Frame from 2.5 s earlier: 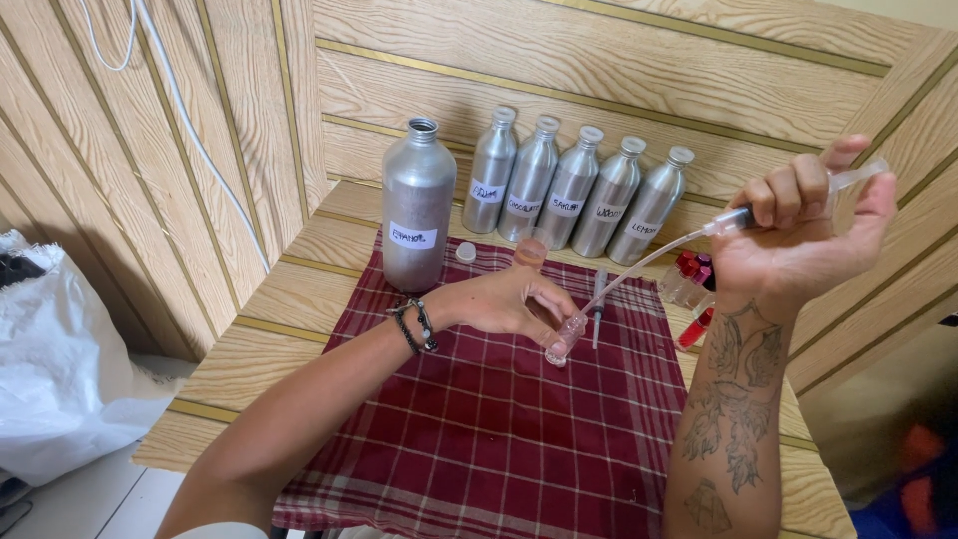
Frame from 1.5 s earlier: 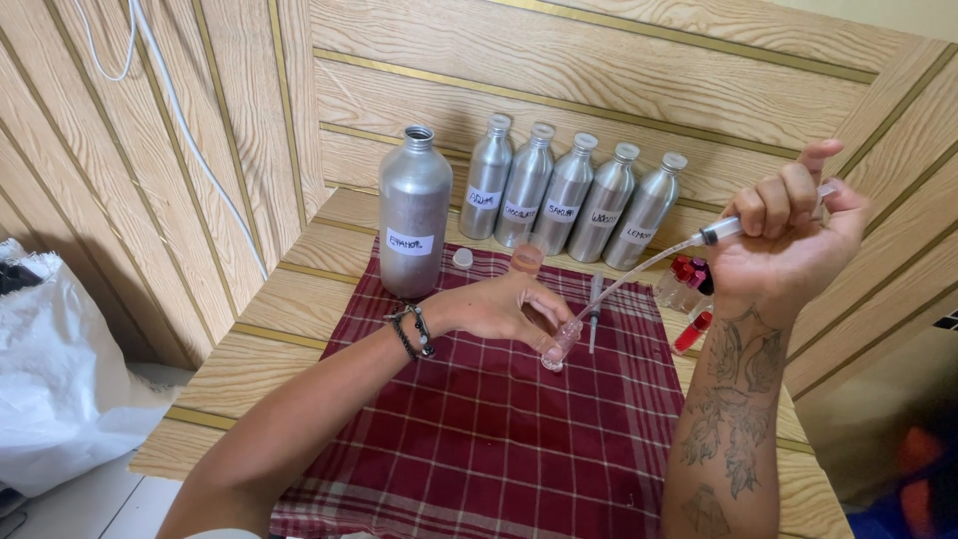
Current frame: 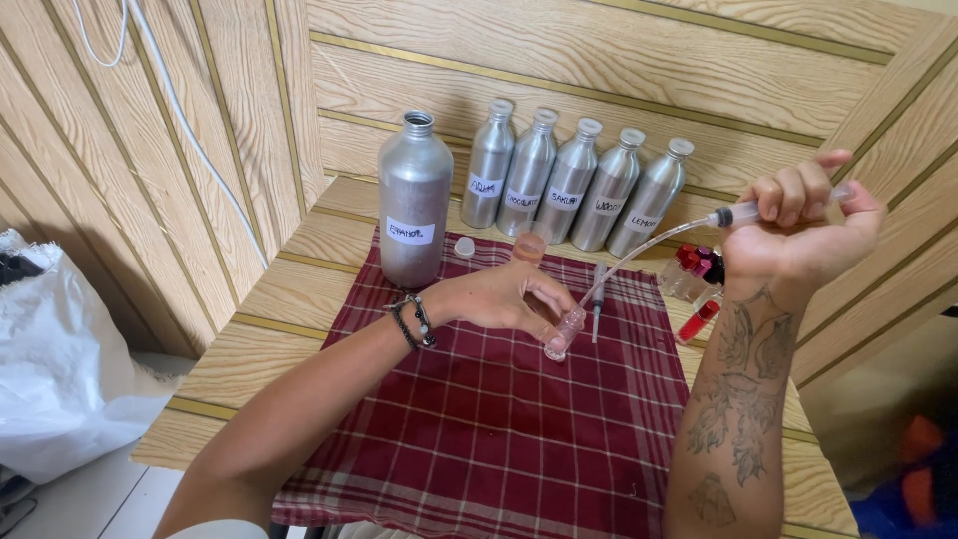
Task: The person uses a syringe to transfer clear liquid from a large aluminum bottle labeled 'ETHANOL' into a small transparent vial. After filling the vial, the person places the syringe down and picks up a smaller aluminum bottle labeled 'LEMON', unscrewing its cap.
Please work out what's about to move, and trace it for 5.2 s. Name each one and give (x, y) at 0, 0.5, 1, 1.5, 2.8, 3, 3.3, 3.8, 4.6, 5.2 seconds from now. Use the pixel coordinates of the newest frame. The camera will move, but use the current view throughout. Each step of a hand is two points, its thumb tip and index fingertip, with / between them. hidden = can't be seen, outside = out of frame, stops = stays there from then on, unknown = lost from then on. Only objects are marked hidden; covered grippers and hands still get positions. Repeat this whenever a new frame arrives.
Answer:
large syringe with clear tube: (766, 207) (766, 207) (768, 208) (772, 208) (788, 206) (793, 203) (798, 197) (776, 153) (672, 168) (621, 191)
small clear glass vial: (564, 332) (564, 333) (565, 333) (564, 334) (535, 336) (536, 341) stops
left hand: (563, 349)/(576, 338) (563, 348)/(577, 337) (563, 346)/(580, 335) (565, 348)/(575, 338) (536, 352)/(536, 345) (533, 356)/(532, 350) (532, 357)/(534, 350) (525, 358)/(531, 351) (514, 303)/(513, 285) (527, 312)/(525, 282)
right hand: (839, 184)/(840, 157) (830, 183)/(833, 154) (840, 181)/(840, 155) (855, 180)/(855, 152) (874, 181)/(868, 156) (887, 191)/(876, 162) (868, 195)/(878, 183) (845, 155)/(857, 137) (725, 164)/(717, 152) (663, 180)/(651, 175)

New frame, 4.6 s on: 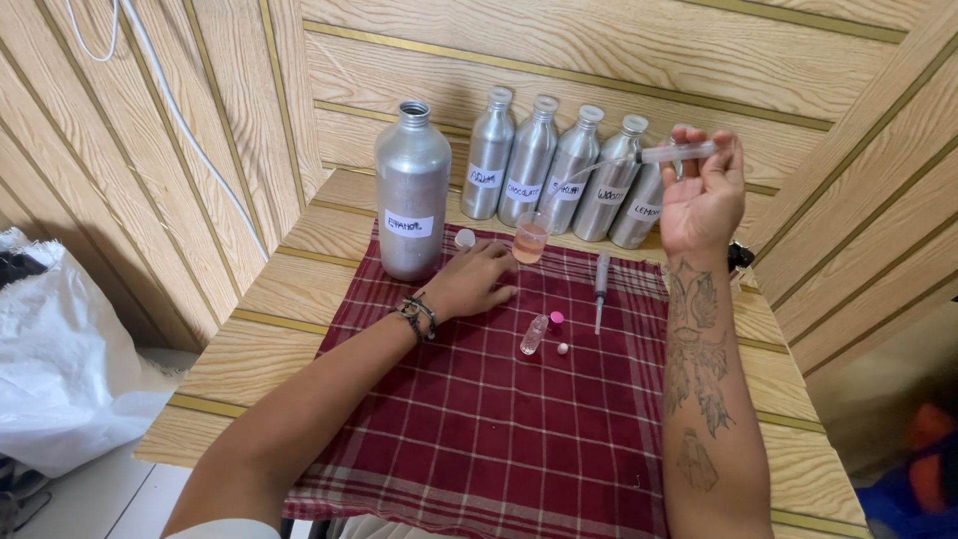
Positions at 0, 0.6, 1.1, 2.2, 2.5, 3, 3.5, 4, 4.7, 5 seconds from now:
large syringe with clear tube: (675, 153) (623, 178) (637, 190) (639, 189) (642, 190) (648, 192) stops
right hand: (730, 148)/(722, 135) (666, 166)/(654, 160) (689, 168)/(673, 161) (727, 168)/(668, 174) (737, 167)/(673, 178) (752, 174)/(684, 181) (718, 171)/(689, 167) (706, 178)/(687, 169) (705, 167)/(685, 160) (719, 169)/(693, 155)

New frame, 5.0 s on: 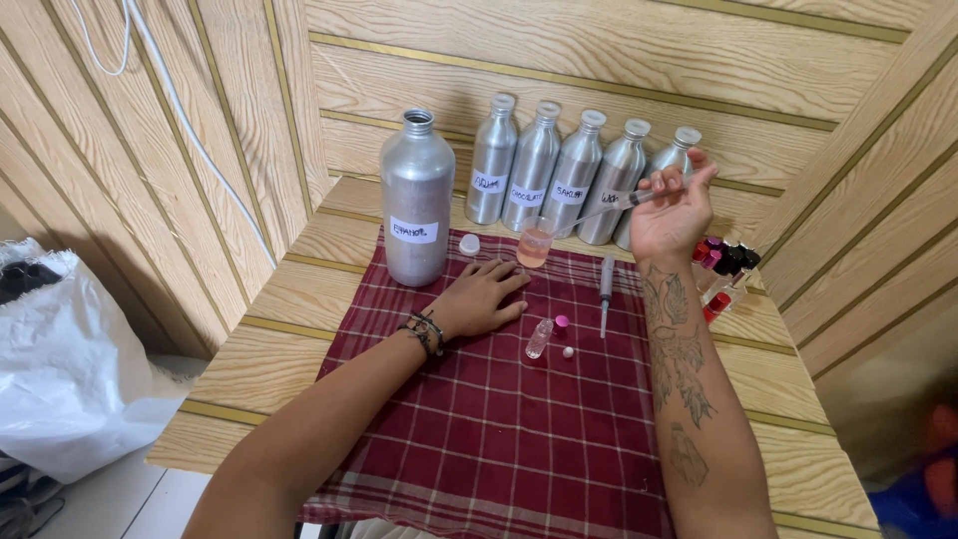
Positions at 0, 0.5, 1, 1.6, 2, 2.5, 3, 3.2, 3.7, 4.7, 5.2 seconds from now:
right hand: (721, 171)/(695, 157) (742, 171)/(686, 154) (748, 172)/(674, 153) (755, 180)/(682, 164) (740, 174)/(687, 161) (706, 175)/(688, 156) (698, 165)/(690, 152) (706, 164)/(697, 151) (730, 166)/(696, 149) (757, 173)/(685, 154) (726, 169)/(692, 154)

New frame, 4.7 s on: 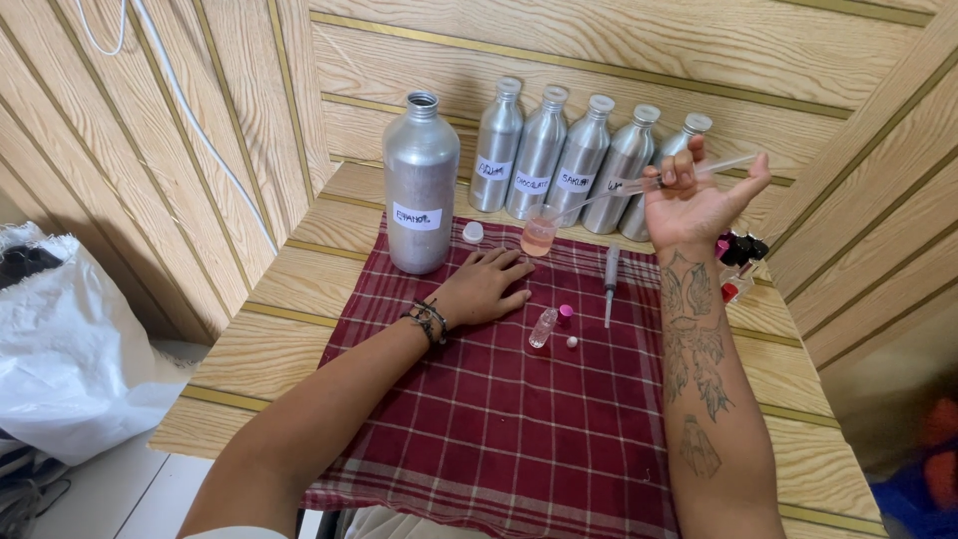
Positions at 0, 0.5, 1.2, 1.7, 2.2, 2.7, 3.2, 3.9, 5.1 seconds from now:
large syringe with clear tube: (662, 180) (664, 179) (667, 179) (669, 178) (682, 176) (685, 177) (690, 179) (709, 169) (679, 184)
right hand: (771, 161)/(697, 141) (738, 157)/(703, 141) (720, 161)/(704, 138) (724, 163)/(708, 141) (742, 162)/(726, 140) (744, 163)/(730, 145) (749, 166)/(733, 149) (774, 170)/(760, 147) (675, 158)/(658, 157)

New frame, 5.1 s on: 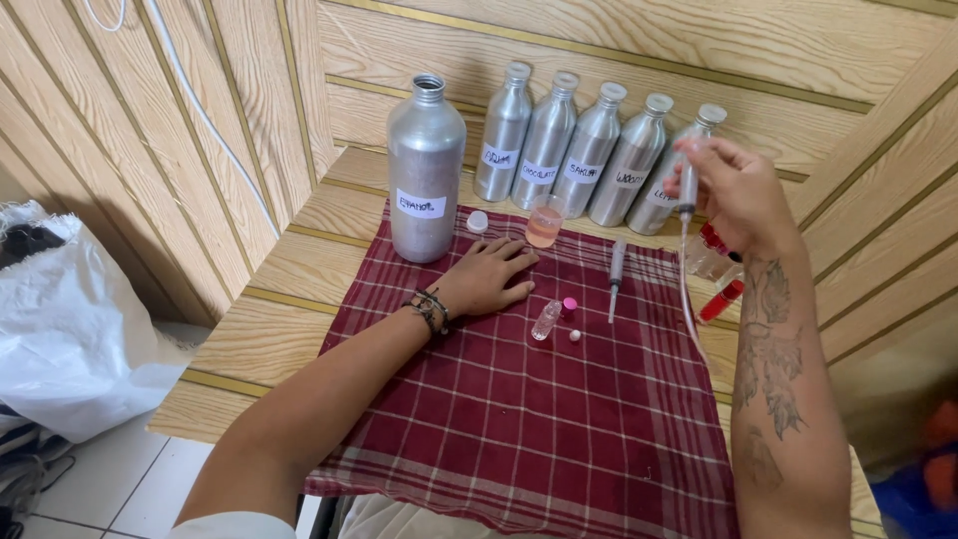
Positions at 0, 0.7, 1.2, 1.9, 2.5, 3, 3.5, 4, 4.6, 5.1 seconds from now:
large syringe with clear tube: (690, 177) (650, 266) stops
aluminum bottle labeled LEMON: (666, 183) (666, 183) (666, 183) (666, 183) (666, 183) (666, 183) (693, 183) (734, 140) (577, 179) (527, 207)
translucent white bottle cap: (713, 112) (713, 112) (713, 112) (713, 112) (713, 112) (710, 125) (707, 138) (729, 80) (574, 82) (528, 133)
left hand: (533, 286)/(539, 258) (537, 284)/(541, 258) (558, 208)/(561, 188) (630, 148)/(649, 87) (711, 165)/(720, 106) (709, 172)/(717, 117) (712, 156)/(718, 136) (750, 99)/(726, 92) (592, 88)/(576, 95) (550, 144)/(534, 141)
right hand: (686, 150)/(669, 148) (634, 265)/(639, 268) (635, 267)/(644, 271) (641, 266)/(642, 273) (640, 266)/(645, 271) (642, 263)/(645, 271) (638, 263)/(647, 257) (640, 260)/(644, 264) stops

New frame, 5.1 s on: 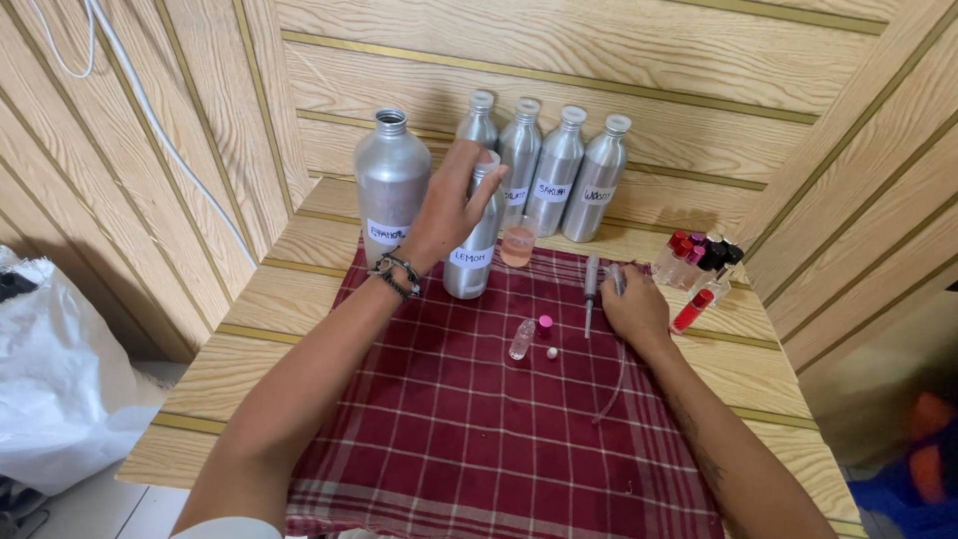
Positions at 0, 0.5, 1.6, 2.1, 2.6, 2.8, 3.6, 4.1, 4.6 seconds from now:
left hand: (506, 170)/(491, 168) (484, 157)/(494, 146) (498, 162)/(479, 143) (493, 162)/(481, 152) (490, 164)/(486, 154) (498, 166)/(483, 141) (500, 166)/(483, 149) stops

